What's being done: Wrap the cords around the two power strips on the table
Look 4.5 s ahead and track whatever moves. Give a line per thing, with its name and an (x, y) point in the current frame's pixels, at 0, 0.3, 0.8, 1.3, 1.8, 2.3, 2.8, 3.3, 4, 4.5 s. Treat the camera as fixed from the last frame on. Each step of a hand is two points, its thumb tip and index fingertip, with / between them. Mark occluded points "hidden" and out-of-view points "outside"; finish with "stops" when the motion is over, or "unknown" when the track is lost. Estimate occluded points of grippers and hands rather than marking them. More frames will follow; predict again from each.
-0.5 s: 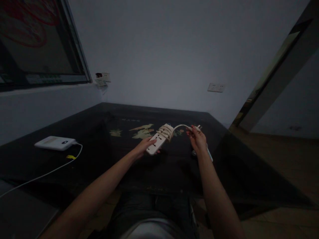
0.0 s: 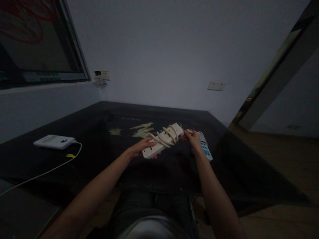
white power strip with cream cord: (162, 141) (165, 155) (154, 130) (155, 129) (168, 154) (160, 141) (155, 130) (166, 144) (164, 138) (167, 154)
left hand: (157, 144)/(161, 142) (161, 156)/(165, 154) (152, 133)/(154, 132) (152, 132)/(154, 130) (163, 156)/(166, 153) (158, 142)/(159, 141) (153, 133)/(155, 131) (159, 148)/(164, 144) (156, 143)/(162, 139) (157, 157)/(165, 154)
right hand: (184, 130)/(187, 131) (195, 125)/(195, 125) (204, 125)/(206, 127) (199, 126)/(204, 126) (189, 127)/(192, 125) (205, 125)/(203, 125) (190, 126)/(194, 126) (186, 128)/(189, 126) (183, 129)/(187, 128) (186, 128)/(190, 125)

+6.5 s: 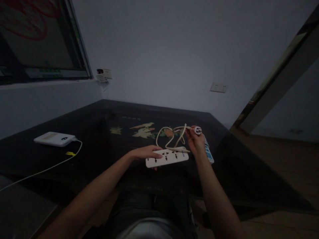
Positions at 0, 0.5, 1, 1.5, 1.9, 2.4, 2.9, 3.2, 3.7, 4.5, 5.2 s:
white power strip with cream cord: (167, 157) (166, 153) (164, 147) (163, 142) (162, 141) (161, 137) (163, 138) (164, 140) (167, 143) (167, 141) (161, 135)
left hand: (163, 158)/(167, 155) (163, 154)/(166, 152) (162, 148)/(165, 143) (160, 144)/(161, 141) (159, 144)/(160, 137) (157, 140)/(157, 133) (159, 142)/(160, 134) (159, 144)/(161, 135) (162, 149)/(165, 139) (160, 146)/(162, 136) (158, 139)/(157, 134)
right hand: (189, 129)/(192, 128) (187, 132)/(189, 130) (192, 129)/(194, 128) (190, 129)/(192, 128) (193, 128)/(194, 127) (194, 128)/(192, 128) (196, 127)/(193, 128) (198, 127)/(192, 128) (193, 127)/(185, 130) (199, 127)/(195, 129) (184, 131)/(182, 137)

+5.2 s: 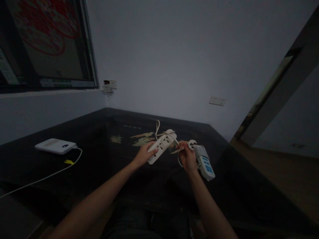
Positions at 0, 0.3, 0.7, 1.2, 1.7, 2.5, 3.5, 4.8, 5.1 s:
white power strip with cream cord: (161, 146) (157, 140) (158, 141) (162, 146) (166, 169) (168, 183) (164, 170) (165, 165) (163, 159)
left hand: (158, 150)/(158, 144) (154, 143)/(155, 140) (156, 144)/(157, 141) (157, 149)/(161, 146) (158, 169)/(165, 168) (155, 179)/(167, 175) (158, 167)/(160, 169) (161, 161)/(165, 157) (160, 158)/(163, 154)
right hand: (184, 144)/(182, 149) (176, 145)/(175, 149) (179, 144)/(178, 146) (178, 144)/(177, 145) (171, 151)/(171, 155) (158, 161)/(157, 163) (155, 156)/(154, 153) (132, 149)/(130, 146) (137, 142)/(139, 137)

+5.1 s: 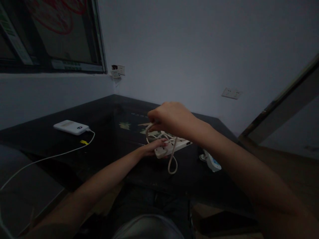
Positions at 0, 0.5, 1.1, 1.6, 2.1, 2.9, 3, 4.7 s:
white power strip with cream cord: (172, 147) (173, 144) (172, 144) (173, 146) (172, 143) (171, 138) (174, 141) (174, 136)
left hand: (168, 146)/(171, 142) (169, 143)/(168, 140) (168, 143)/(169, 140) (168, 145)/(170, 141) (168, 142)/(169, 138) (163, 141)/(166, 136) (164, 142)/(167, 137) (166, 140)/(167, 134)
right hand: (151, 128)/(153, 123) (162, 121)/(158, 126) (170, 127)/(155, 127) (162, 131)/(156, 136) (179, 129)/(158, 130) (194, 125)/(190, 120) (192, 126)/(189, 120) unknown

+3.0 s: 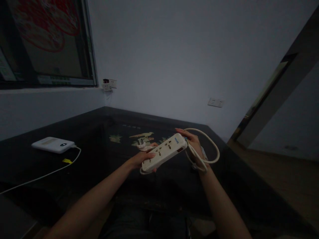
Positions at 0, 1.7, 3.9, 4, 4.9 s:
white power strip with cream cord: (164, 152) (164, 148) (156, 144) stops

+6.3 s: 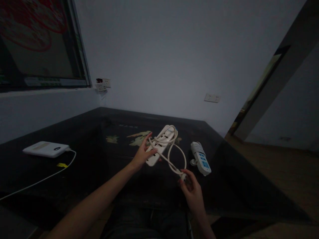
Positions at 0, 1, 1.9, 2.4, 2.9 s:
white power strip with cream cord: (160, 145) (153, 174) (139, 167) (139, 168) (142, 170)
left hand: (158, 150)/(151, 134) (147, 196)/(135, 165) (137, 184)/(125, 159) (140, 181)/(126, 162) (141, 181)/(127, 163)
right hand: (180, 179)/(181, 171) (184, 183)/(186, 173) (182, 174)/(183, 172) (184, 175)/(182, 171) (192, 183)/(190, 181)

